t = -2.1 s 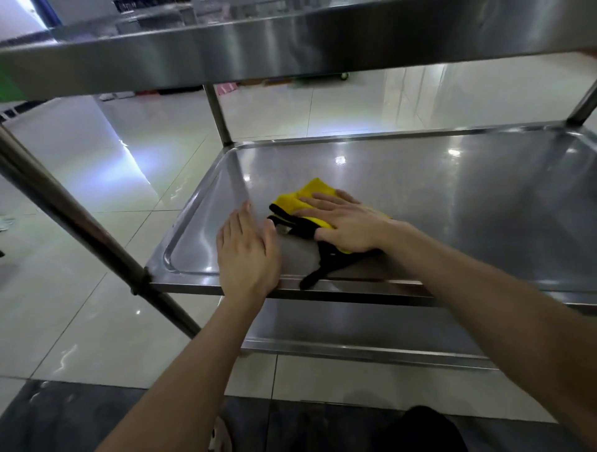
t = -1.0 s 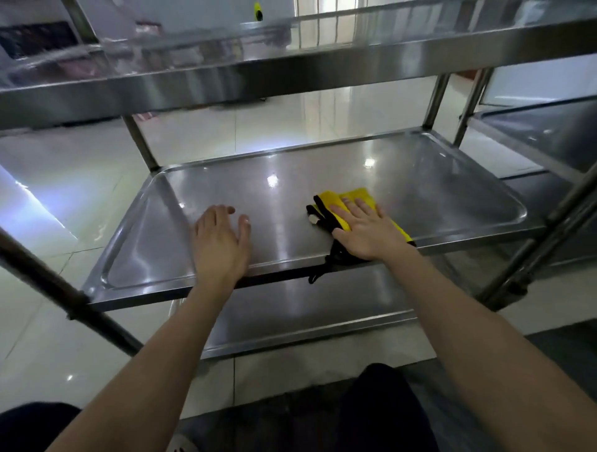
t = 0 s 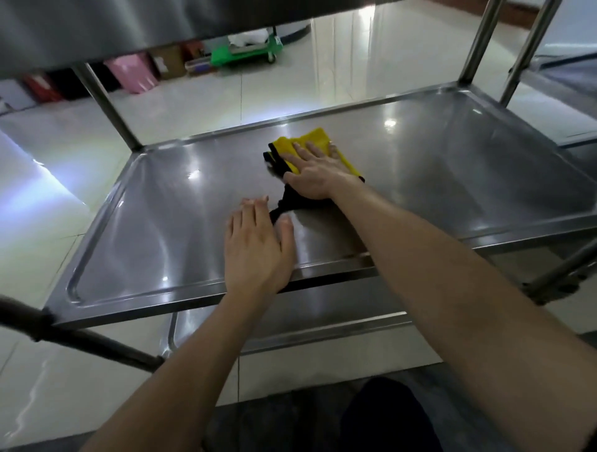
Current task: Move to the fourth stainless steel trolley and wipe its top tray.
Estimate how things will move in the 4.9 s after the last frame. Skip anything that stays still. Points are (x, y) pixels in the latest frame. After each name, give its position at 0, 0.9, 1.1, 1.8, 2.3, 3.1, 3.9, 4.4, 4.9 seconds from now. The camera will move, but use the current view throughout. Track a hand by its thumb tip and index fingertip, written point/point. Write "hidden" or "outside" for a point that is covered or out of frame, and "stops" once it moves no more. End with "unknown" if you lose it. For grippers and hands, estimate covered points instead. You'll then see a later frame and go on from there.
yellow cleaning cloth with black trim: (308, 166) (452, 197) (473, 191) (425, 144) (484, 189) (430, 167) (424, 223) (406, 232) (264, 262)
left hand: (280, 214)/(264, 199) (380, 212)/(360, 192) (378, 216)/(355, 195) (382, 214)/(358, 184) (375, 218)/(353, 188) (380, 207)/(354, 177) (322, 202)/(318, 194) (217, 227)/(207, 211) (141, 253)/(151, 247)
right hand: (286, 173)/(285, 150) (427, 206)/(423, 172) (457, 201)/(450, 168) (401, 146)/(402, 125) (474, 203)/(460, 171) (410, 173)/(403, 147) (396, 228)/(401, 204) (377, 234)/(386, 211) (230, 270)/(247, 245)

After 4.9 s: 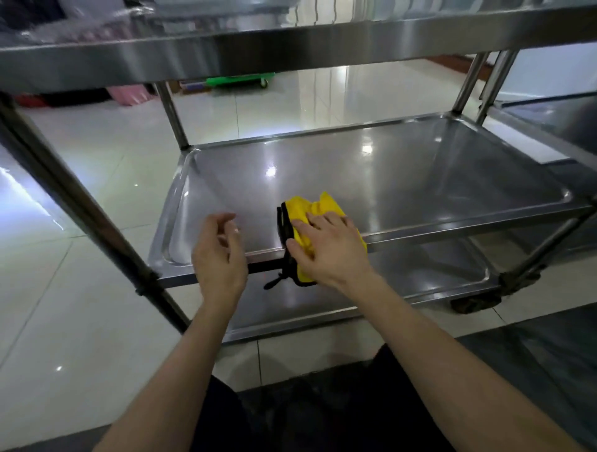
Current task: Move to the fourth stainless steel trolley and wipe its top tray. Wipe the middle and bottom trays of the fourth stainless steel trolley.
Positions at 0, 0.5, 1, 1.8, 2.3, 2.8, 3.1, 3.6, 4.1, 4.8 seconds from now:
yellow cleaning cloth with black trim: (317, 235) (315, 225) (229, 191) (247, 253) (258, 252) (256, 326) (262, 344) (268, 326) (271, 330) (266, 313)
left hand: (228, 221)/(233, 217) (142, 219)/(132, 227) (140, 236)/(131, 246) (142, 240)/(123, 249) (212, 258)/(228, 259) (235, 312)/(235, 301) (258, 332)/(259, 322) (246, 314)/(241, 304) (271, 367)/(258, 325) (234, 332)/(225, 325)
right hand: (293, 239)/(299, 223) (287, 224)/(291, 199) (197, 195)/(206, 175) (239, 286)/(219, 248) (244, 224)/(252, 199) (280, 317)/(282, 304) (272, 333)/(270, 322) (286, 303)/(282, 302) (258, 306)/(262, 309) (298, 309)/(300, 298)

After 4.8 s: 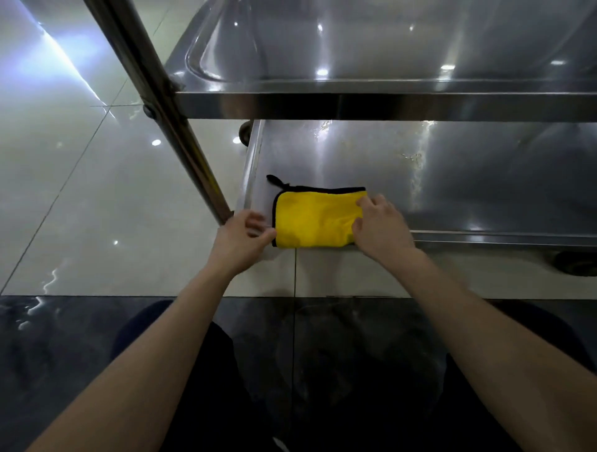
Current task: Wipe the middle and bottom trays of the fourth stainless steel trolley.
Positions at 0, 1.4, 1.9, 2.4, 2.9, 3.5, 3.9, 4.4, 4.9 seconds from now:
yellow cleaning cloth with black trim: (319, 218) (283, 195) (373, 199) (312, 166) (306, 202) (422, 186) (299, 178) (367, 207) (408, 178)
left hand: (277, 232)/(266, 221) (230, 193)/(223, 208) (233, 192)/(230, 208) (233, 192)/(229, 211) (232, 194)/(229, 209) (230, 193)/(220, 207) (230, 193)/(225, 209) stops
right hand: (361, 222)/(364, 209) (253, 204)/(257, 179) (349, 203)/(349, 181) (282, 173)/(289, 151) (282, 213)/(279, 191) (391, 187)/(399, 166) (271, 188)/(276, 165) (344, 220)/(340, 195) (374, 172)/(390, 156)

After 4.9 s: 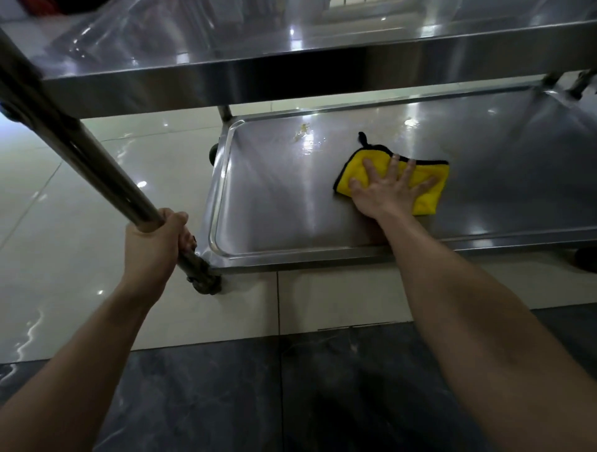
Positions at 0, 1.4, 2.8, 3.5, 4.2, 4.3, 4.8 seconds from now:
yellow cleaning cloth with black trim: (393, 181) (385, 208) (441, 177) (583, 199) outside outside (466, 202)
left hand: (185, 216)/(176, 235) (373, 258)/(343, 198) (444, 258)/(389, 204) (448, 258)/(388, 203) (460, 258)/(386, 203) (456, 259)/(390, 201) (437, 257)/(385, 193)
right hand: (354, 178)/(370, 160) (361, 222)/(349, 197) (420, 187)/(412, 167) (550, 201)/(546, 179) outside outside (444, 219)/(430, 193)

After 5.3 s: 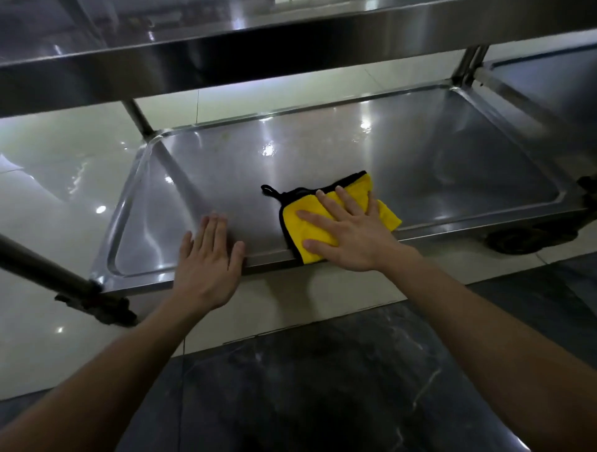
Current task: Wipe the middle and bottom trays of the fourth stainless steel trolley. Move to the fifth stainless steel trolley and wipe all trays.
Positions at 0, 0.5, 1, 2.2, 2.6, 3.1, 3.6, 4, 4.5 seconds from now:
yellow cleaning cloth with black trim: (337, 216) (273, 183) (276, 238) (154, 265) (157, 287) (75, 311) outside hidden hidden
left hand: (240, 242)/(221, 213) (233, 248)/(215, 216) (116, 277)/(82, 290) (54, 261)/(50, 262) (77, 326)/(62, 320) outside outside unknown
right hand: (308, 240)/(302, 207) (243, 201)/(244, 176) (256, 273)/(245, 236) (138, 306)/(123, 276) (178, 288)/(150, 283) (93, 325)/(50, 292) outside unknown

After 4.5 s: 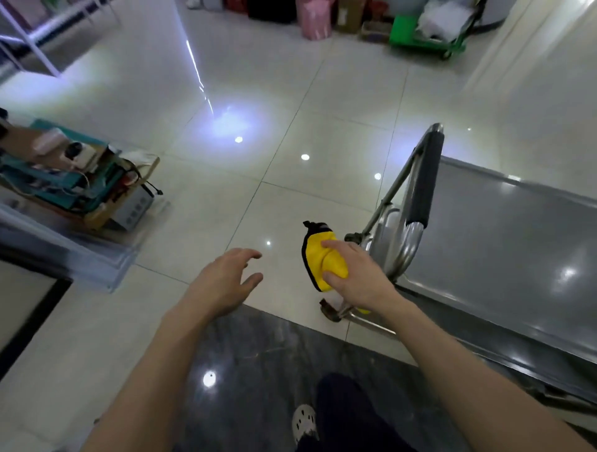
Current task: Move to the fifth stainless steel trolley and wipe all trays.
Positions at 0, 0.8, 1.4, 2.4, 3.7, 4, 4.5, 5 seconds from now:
yellow cleaning cloth with black trim: (325, 259) (351, 115) (416, 95) (546, 111) outside (555, 219) (492, 281) (485, 289)
left hand: (260, 273)/(259, 253) (295, 84)/(301, 74) (395, 46)/(407, 45) (565, 87)/(569, 97) outside (580, 227)/(581, 229) (510, 287)/(508, 294) (547, 293)/(550, 299)
right hand: (325, 273)/(324, 242) (347, 122)/(357, 107) (407, 95)/(428, 94) (543, 105)/(562, 119) (584, 183)/(574, 187) (544, 222)/(530, 224) (479, 273)/(475, 279) (494, 286)/(486, 299)

